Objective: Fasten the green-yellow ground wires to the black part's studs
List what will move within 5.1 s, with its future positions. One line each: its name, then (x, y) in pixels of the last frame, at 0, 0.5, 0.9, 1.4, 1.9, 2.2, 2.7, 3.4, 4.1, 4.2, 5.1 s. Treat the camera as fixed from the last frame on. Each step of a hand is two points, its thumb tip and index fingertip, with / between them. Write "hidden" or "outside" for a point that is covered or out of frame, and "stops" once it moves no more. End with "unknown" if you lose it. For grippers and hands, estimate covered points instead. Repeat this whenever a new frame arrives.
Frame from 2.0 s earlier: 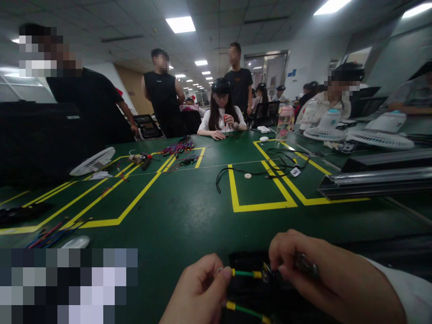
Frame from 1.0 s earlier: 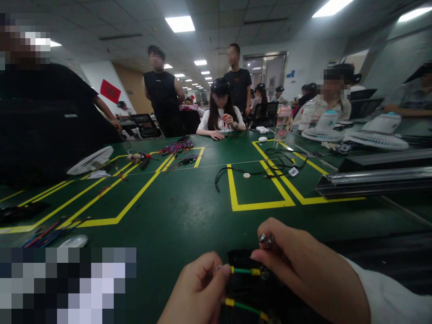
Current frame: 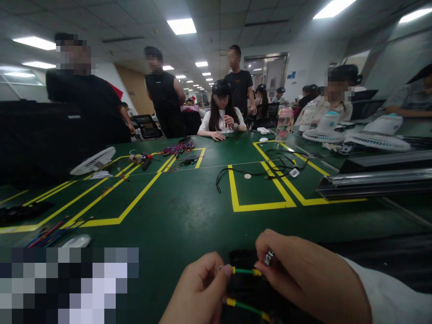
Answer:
small silver open-end wrench: (269, 259) (290, 261) (288, 264) (289, 261) (283, 260) (284, 260) (282, 263) (283, 267) (283, 242) (277, 241) (266, 253)
left hand: (232, 264)/(224, 287) (232, 264)/(223, 285) (232, 264)/(223, 285) (232, 263)/(223, 284) (233, 263)/(223, 286) (230, 263)/(222, 286) (231, 264)/(224, 286) (231, 262)/(223, 285) (229, 256)/(225, 283) (228, 256)/(225, 283) (223, 251)/(223, 269)
right hand: (270, 261)/(267, 267) (289, 266)/(281, 272) (290, 269)/(279, 276) (288, 261)/(276, 271) (277, 262)/(274, 265) (278, 263)/(272, 266) (275, 267)/(273, 270) (280, 269)/(273, 279) (270, 242)/(277, 249) (266, 242)/(274, 249) (264, 255)/(263, 261)

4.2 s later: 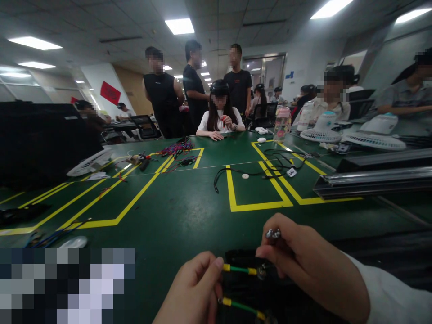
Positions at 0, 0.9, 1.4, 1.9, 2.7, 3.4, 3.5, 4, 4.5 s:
small silver open-end wrench: (271, 240) (261, 252) (280, 235) (288, 249) (282, 259) (281, 253) (283, 241) (269, 241) (264, 247)
left hand: (224, 256)/(221, 282) (219, 251)/(219, 268) (218, 251)/(217, 266) (213, 253)/(204, 249) (221, 259)/(220, 265) (223, 258)/(221, 269) stops
right hand: (260, 242)/(268, 248) (259, 254)/(257, 260) (271, 227)/(273, 234) (283, 249)/(280, 251) (275, 260)/(271, 261) (275, 254)/(272, 257) (274, 243)/(278, 245) (261, 247)/(267, 250) (260, 252)/(264, 257)

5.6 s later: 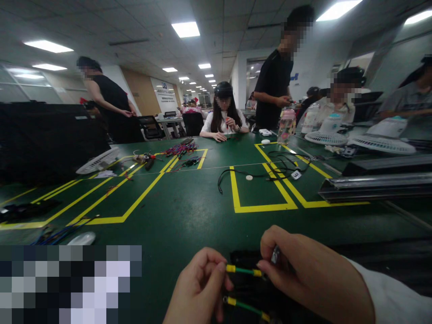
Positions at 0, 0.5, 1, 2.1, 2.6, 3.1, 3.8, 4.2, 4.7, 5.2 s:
small silver open-end wrench: (275, 257) (281, 241) (295, 244) (289, 266) (289, 269) (285, 254) (281, 261) (283, 264) (281, 248) (273, 241)
right hand: (268, 258)/(266, 260) (272, 240)/(277, 241) (283, 243)/(292, 242) (287, 265)/(282, 271) (287, 268)/(279, 279) (273, 251)/(278, 254) (259, 255)/(266, 256) (277, 266)/(271, 273) (272, 250)/(279, 253) (265, 251)/(270, 248)

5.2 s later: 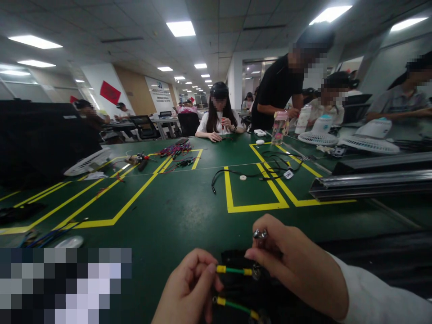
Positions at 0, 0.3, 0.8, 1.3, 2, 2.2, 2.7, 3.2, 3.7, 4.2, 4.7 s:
small silver open-end wrench: (260, 240) (283, 232) (276, 246) (276, 251) (276, 254) (278, 252) (277, 255) (277, 235) (262, 242) (254, 246) (254, 251)
right hand: (253, 250)/(256, 246) (276, 226)/(275, 227) (274, 249)/(269, 254) (274, 256)/(268, 259) (271, 257)/(273, 270) (272, 255)/(275, 265) (272, 258)/(273, 268) (275, 237)/(274, 238) (253, 249)/(262, 251) (249, 252)/(253, 251) (252, 254)/(252, 256)

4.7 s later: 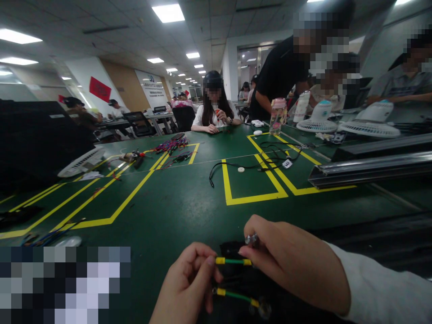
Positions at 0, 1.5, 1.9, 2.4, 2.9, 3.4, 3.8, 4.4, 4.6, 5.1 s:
small silver open-end wrench: (252, 242) (278, 255) (279, 257) (266, 231) (248, 231) (249, 235) (250, 240) (277, 233) (280, 241) (277, 252)
right hand: (250, 245)/(250, 248) (273, 256)/(268, 261) (275, 257)/(267, 268) (255, 237)/(262, 236) (244, 238)/(245, 238) (248, 238)/(245, 239) (252, 244)/(247, 247) (271, 226)/(275, 232) (276, 246)/(275, 245) (278, 255)/(271, 252)

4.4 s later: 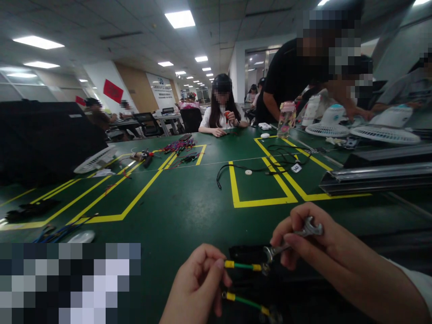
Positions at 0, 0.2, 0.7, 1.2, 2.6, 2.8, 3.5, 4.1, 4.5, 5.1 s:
small silver open-end wrench: (293, 239) (296, 248) (291, 260) (291, 263) (264, 246) (265, 248) (280, 238) (288, 261) stops
right hand: (286, 232)/(290, 238) (291, 253)/(291, 251) (292, 262)/(285, 259) (288, 264)/(280, 268) (268, 250)/(263, 253) (268, 253)/(263, 257) (272, 243)/(275, 245) (286, 259)/(277, 262) (286, 262)/(276, 263) (286, 262)/(279, 269)

